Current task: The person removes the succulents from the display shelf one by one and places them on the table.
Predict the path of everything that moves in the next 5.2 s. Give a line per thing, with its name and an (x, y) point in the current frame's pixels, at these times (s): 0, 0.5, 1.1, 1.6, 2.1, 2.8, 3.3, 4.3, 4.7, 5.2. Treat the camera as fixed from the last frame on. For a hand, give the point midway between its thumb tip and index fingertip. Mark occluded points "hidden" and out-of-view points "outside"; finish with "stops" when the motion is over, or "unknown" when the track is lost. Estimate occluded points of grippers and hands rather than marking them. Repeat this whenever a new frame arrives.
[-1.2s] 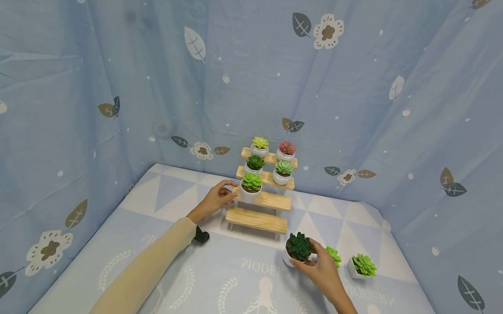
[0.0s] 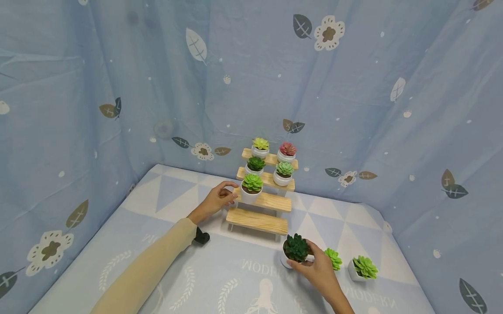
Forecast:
large dark green succulent in white pot: (294, 251) (294, 253) (285, 258) stops
right hand: (293, 250) (292, 251) (296, 239) (293, 218) (279, 207) (264, 196) (257, 192) (250, 188) stops

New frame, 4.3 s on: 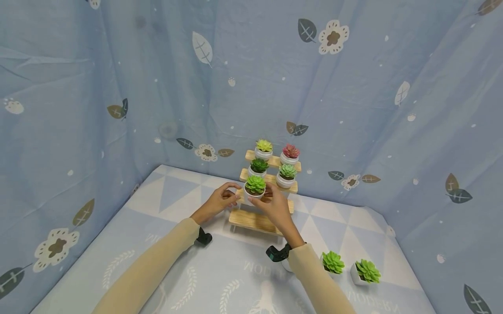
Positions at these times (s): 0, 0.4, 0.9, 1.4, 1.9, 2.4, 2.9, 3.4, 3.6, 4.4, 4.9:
bright green succulent in round white pot: (255, 189) (255, 189) (255, 190) (255, 191) (257, 195) (258, 200) (261, 205) (262, 211) (263, 212) (262, 223) (259, 230)
right hand: (253, 189) (251, 188) (252, 189) (252, 191) (252, 194) (254, 199) (256, 204) (258, 209) (259, 212) (258, 221) (255, 229)

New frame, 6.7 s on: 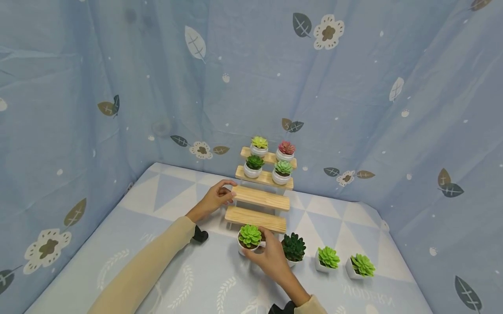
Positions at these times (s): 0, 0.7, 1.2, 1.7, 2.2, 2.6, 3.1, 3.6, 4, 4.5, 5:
right hand: (247, 238) (245, 239) (245, 240) (245, 240) (255, 221) (269, 198) (283, 181) (283, 175) (284, 172) (280, 171) (278, 173)

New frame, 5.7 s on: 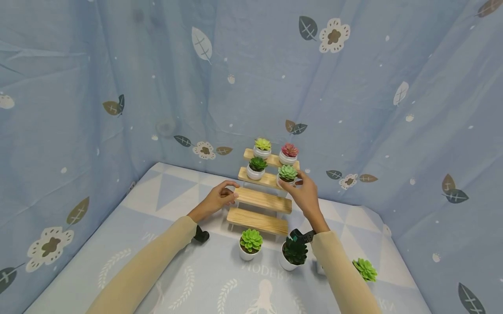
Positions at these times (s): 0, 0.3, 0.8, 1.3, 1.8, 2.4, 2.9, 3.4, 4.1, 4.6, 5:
pale mint succulent in ribbed white pot: (287, 177) (289, 179) (292, 183) (299, 190) (308, 200) (321, 215) (327, 223) (340, 237) (356, 261) (362, 275) (365, 287)
right hand: (283, 176) (286, 177) (289, 181) (295, 189) (305, 198) (318, 213) (325, 220) (337, 234) (353, 257) (358, 274) (362, 282)

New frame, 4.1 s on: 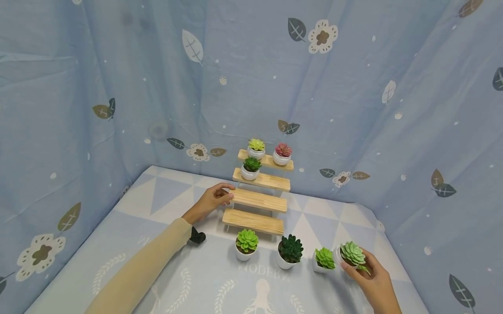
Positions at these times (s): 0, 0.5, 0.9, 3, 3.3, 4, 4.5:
pale mint succulent in ribbed white pot: (350, 256) (355, 271) (359, 283) hidden (366, 296) stops
right hand: (347, 254) (353, 271) (357, 278) unknown

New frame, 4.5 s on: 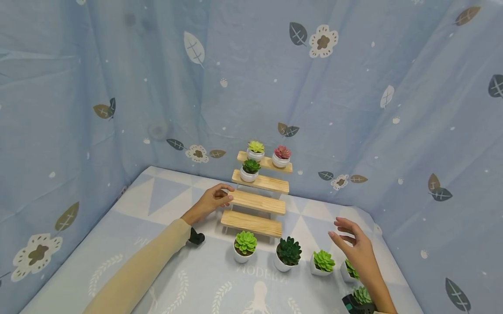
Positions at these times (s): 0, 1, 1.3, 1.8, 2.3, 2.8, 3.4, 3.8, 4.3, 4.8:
right hand: (332, 225) (293, 204) (281, 198) (263, 191) (256, 184) (257, 176) (252, 170) (249, 170) stops

